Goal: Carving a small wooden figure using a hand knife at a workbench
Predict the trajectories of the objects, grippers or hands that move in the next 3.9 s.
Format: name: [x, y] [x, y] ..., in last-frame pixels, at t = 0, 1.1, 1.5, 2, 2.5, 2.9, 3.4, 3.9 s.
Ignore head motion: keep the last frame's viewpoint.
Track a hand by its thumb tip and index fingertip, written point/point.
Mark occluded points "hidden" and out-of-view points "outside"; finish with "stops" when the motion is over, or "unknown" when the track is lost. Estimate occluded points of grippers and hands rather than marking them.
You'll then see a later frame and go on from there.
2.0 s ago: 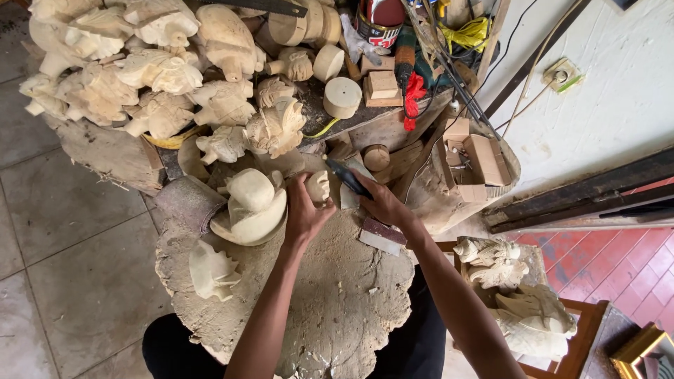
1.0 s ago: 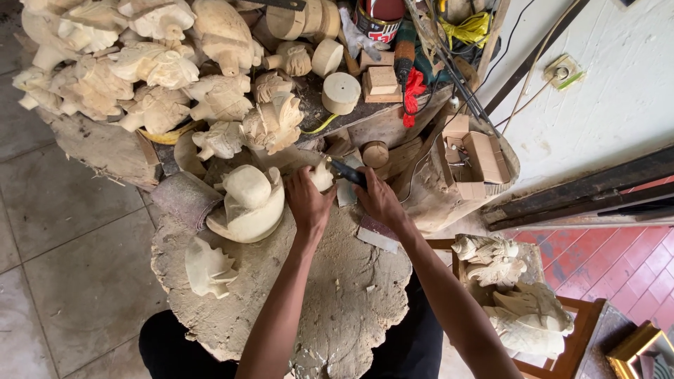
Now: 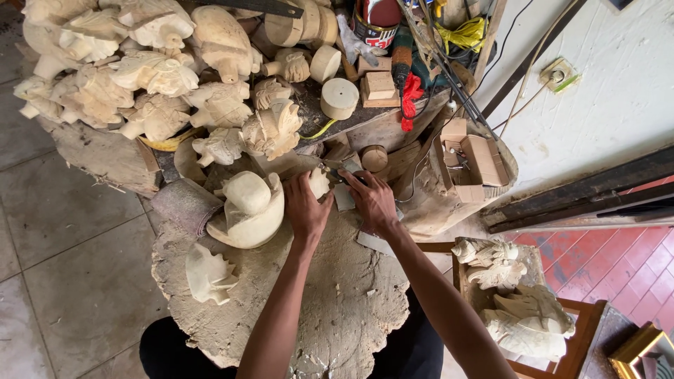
dark pen-shaped rotary carving tool: [353, 179] [354, 182] [354, 181] [356, 182] [359, 190] stops
left hand: [331, 194]/[309, 174] [334, 193]/[313, 172] [334, 190]/[310, 173] [333, 197]/[312, 173] [337, 206]/[315, 183] stops
right hand: [349, 186]/[342, 172] [350, 189]/[342, 175] [351, 188]/[343, 175] [351, 190]/[343, 175] [357, 198]/[346, 184] [358, 197]/[346, 183] [356, 203]/[345, 186] [355, 203]/[345, 189]

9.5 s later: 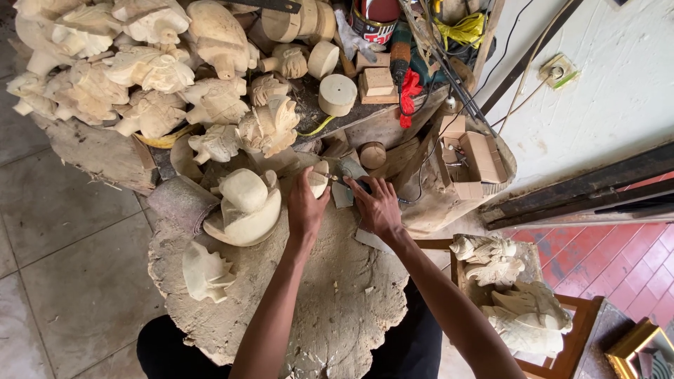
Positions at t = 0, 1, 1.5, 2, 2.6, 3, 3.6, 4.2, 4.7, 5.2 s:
left hand: [328, 188]/[310, 168] [333, 199]/[307, 176] [335, 202]/[309, 175] [332, 197]/[310, 173] stops

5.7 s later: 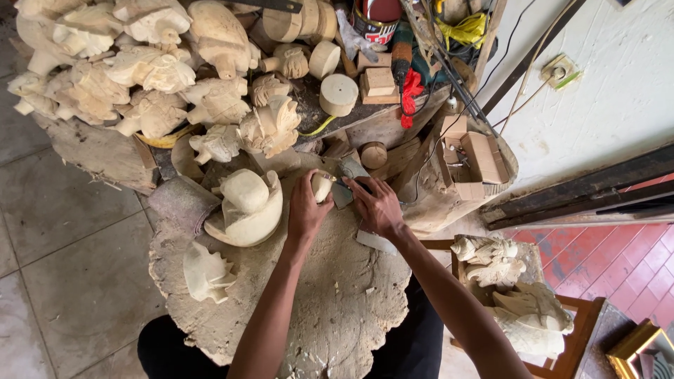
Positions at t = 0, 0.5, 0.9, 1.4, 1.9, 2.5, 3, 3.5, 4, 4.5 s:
left hand: [330, 198]/[316, 172] [330, 199]/[318, 173] [328, 198]/[317, 170] [328, 201]/[320, 172] [330, 205]/[323, 173] [336, 206]/[321, 174] [340, 211]/[318, 175] stops

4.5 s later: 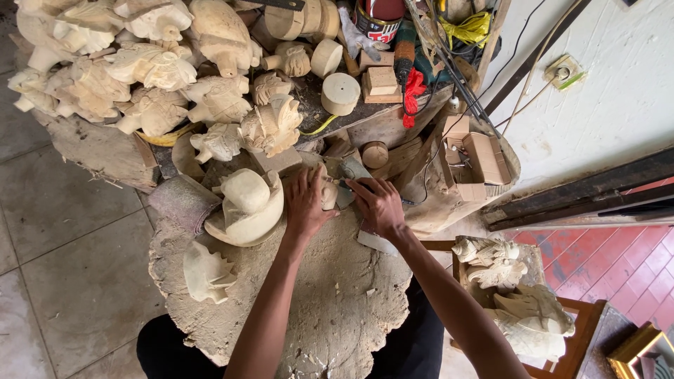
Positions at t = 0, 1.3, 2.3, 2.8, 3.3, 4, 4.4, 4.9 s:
left hand: [339, 213]/[320, 166] [340, 214]/[317, 169] [336, 208]/[313, 169] [334, 209]/[321, 167] [326, 204]/[320, 165] stops

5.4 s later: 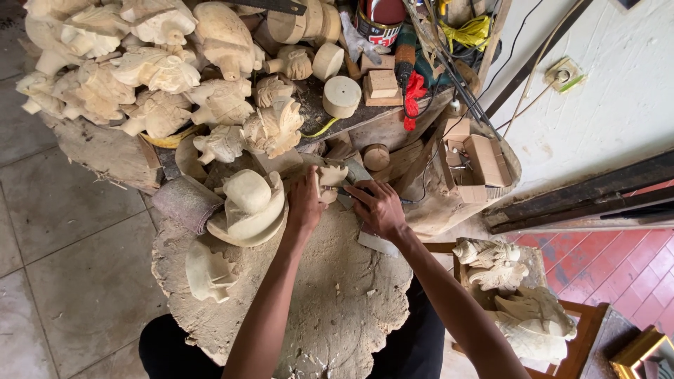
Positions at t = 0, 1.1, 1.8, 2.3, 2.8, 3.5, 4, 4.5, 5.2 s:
right hand: [355, 199]/[345, 189] [359, 194]/[351, 181] [359, 191]/[351, 180] [356, 192]/[347, 182] [359, 192]/[351, 180] [360, 188]/[354, 177] [360, 186]/[354, 175] [354, 195]/[346, 185] [355, 196]/[346, 185]

